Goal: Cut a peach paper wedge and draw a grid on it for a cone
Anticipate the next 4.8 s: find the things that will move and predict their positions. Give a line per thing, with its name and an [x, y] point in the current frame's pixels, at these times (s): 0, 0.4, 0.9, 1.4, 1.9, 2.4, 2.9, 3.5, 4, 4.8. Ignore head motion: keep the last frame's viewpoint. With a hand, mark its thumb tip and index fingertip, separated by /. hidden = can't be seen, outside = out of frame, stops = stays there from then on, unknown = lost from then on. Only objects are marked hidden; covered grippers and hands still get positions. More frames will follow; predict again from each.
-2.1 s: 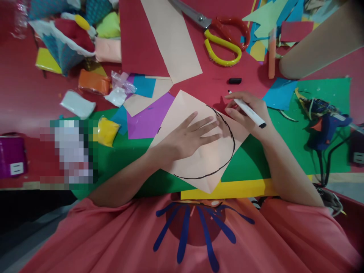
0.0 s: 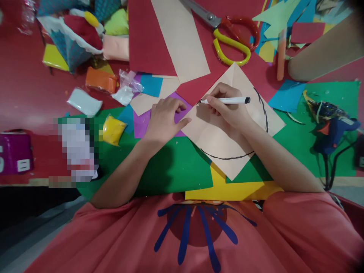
white marker pen: [226, 101] [224, 102] [223, 105] [221, 114] [220, 116] [220, 120] [219, 128] [220, 132] [222, 112] [227, 107]
left hand: [188, 116]/[184, 111] [182, 118]/[176, 123] stops
right hand: [203, 97]/[209, 104] [204, 98]/[210, 104] [202, 100]/[209, 107] [201, 116]/[202, 116] [203, 114]/[203, 119] [201, 119]/[205, 126] [201, 136]/[205, 141] [207, 144]/[210, 149] [206, 109]/[203, 112] [211, 102]/[210, 106]

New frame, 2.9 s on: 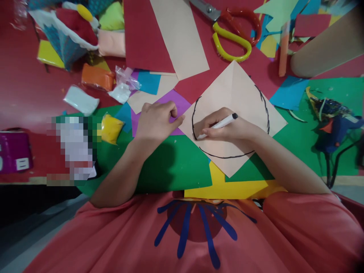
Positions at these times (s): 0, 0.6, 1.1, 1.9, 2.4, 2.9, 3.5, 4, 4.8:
peach paper square: [233, 120] [232, 120] [232, 121] [232, 120] [233, 121] [231, 126] [236, 131] stops
white marker pen: [218, 126] [219, 130] [221, 110] [227, 105] [245, 93] [221, 123] [228, 125] [226, 125] [243, 109]
left hand: [181, 116]/[175, 119] [181, 116]/[175, 119] [181, 116]/[175, 119] [181, 116]/[174, 119] [180, 116]/[175, 119] [187, 121]/[183, 128] [199, 135]/[198, 108] stops
right hand: [199, 135]/[204, 140] [206, 143]/[208, 148] [204, 106]/[202, 110] [210, 99]/[209, 103] [233, 79]/[228, 86] [208, 139]/[205, 114] [212, 121]/[210, 123] [211, 122]/[208, 121] [230, 102]/[227, 102]

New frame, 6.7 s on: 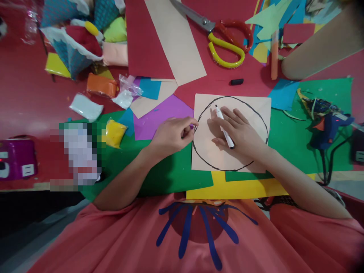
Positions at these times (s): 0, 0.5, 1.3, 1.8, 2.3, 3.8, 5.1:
peach paper square: [231, 134] [230, 132] [229, 131] [230, 131] [224, 124] [225, 120] [225, 120]
white marker pen: [225, 127] [225, 126] [218, 126] [270, 81] [281, 59] [234, 109] [222, 128]
black marker cap: [237, 82] [237, 82] [237, 82] [237, 82] [258, 59] [198, 107] [193, 131]
left hand: [192, 130]/[197, 126] [189, 123]/[194, 110] [188, 123]/[193, 109] [186, 120]/[194, 109] [182, 117]/[189, 102] [201, 110]/[194, 105] [203, 134]/[200, 126]
right hand: [212, 141]/[209, 118] [215, 121]/[207, 124] [207, 122]/[202, 121] [257, 75]/[248, 72] [259, 67]/[259, 58] [235, 92]/[224, 106] [214, 123]/[215, 128]

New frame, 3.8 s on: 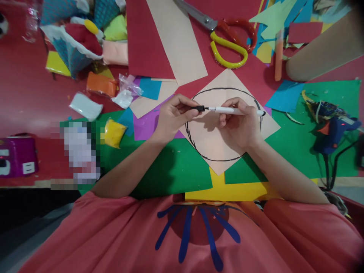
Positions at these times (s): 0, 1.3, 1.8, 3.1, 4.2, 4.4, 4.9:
peach paper square: [225, 123] [225, 123] [225, 123] [225, 123] [207, 132] [206, 132] [229, 123]
white marker pen: [235, 111] [223, 130] [212, 115] [158, 65] stops
black marker cap: [198, 108] [193, 132] [180, 118] [158, 90] stops
left hand: [201, 112]/[195, 106] [202, 136]/[201, 127] [195, 117]/[193, 113] [162, 115]/[167, 107] [177, 126]/[184, 125] [170, 129]/[177, 127] [215, 144]/[224, 121]
right hand: [237, 94]/[225, 108] [215, 125]/[215, 130] [211, 134]/[202, 126] [276, 127]/[287, 114] [232, 139]/[228, 121] [256, 128]/[261, 119] [250, 132]/[256, 135]

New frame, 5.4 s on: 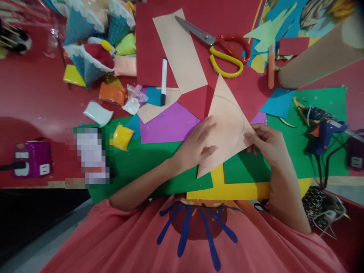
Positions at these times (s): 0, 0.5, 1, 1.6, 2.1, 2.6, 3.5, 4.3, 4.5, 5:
peach paper square: [226, 127] [197, 115] [196, 114] [195, 114] [206, 95] [214, 107] [214, 128] stops
left hand: [218, 147]/[220, 123] [185, 104]/[186, 111] [181, 100]/[180, 112] [180, 100]/[181, 111] [193, 113]/[190, 119] [193, 116]/[193, 108] [204, 109]/[203, 86] [203, 109]/[204, 86] [204, 109]/[204, 86] [191, 112]/[197, 94]
right hand: [243, 134]/[244, 131] [223, 114]/[228, 119] [223, 114]/[225, 116] [223, 116]/[225, 116] [232, 106]/[235, 109] [239, 107]/[243, 111] [242, 125]/[242, 119] [199, 179]/[193, 169] [198, 174]/[196, 170] [205, 145]/[202, 155]

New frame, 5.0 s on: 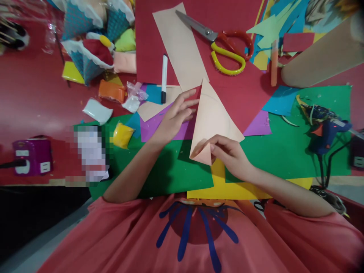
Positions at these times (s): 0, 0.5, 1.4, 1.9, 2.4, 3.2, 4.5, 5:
peach paper square: [214, 125] [209, 137] [208, 130] [207, 117] [205, 115] [206, 116] [208, 137] [208, 140]
left hand: [191, 110]/[198, 92] [195, 137]/[201, 137] [193, 141]/[195, 141] [193, 125]/[189, 131] [193, 123]/[188, 126] [199, 114]/[203, 101] [210, 118]/[213, 102] [209, 120]/[215, 112]
right hand: [206, 144]/[203, 154] [222, 122]/[215, 135] [224, 146]/[218, 141] [229, 128]/[230, 133] [230, 122]/[233, 131] [229, 123]/[230, 129] [212, 111]/[219, 118] [219, 107]/[222, 115]

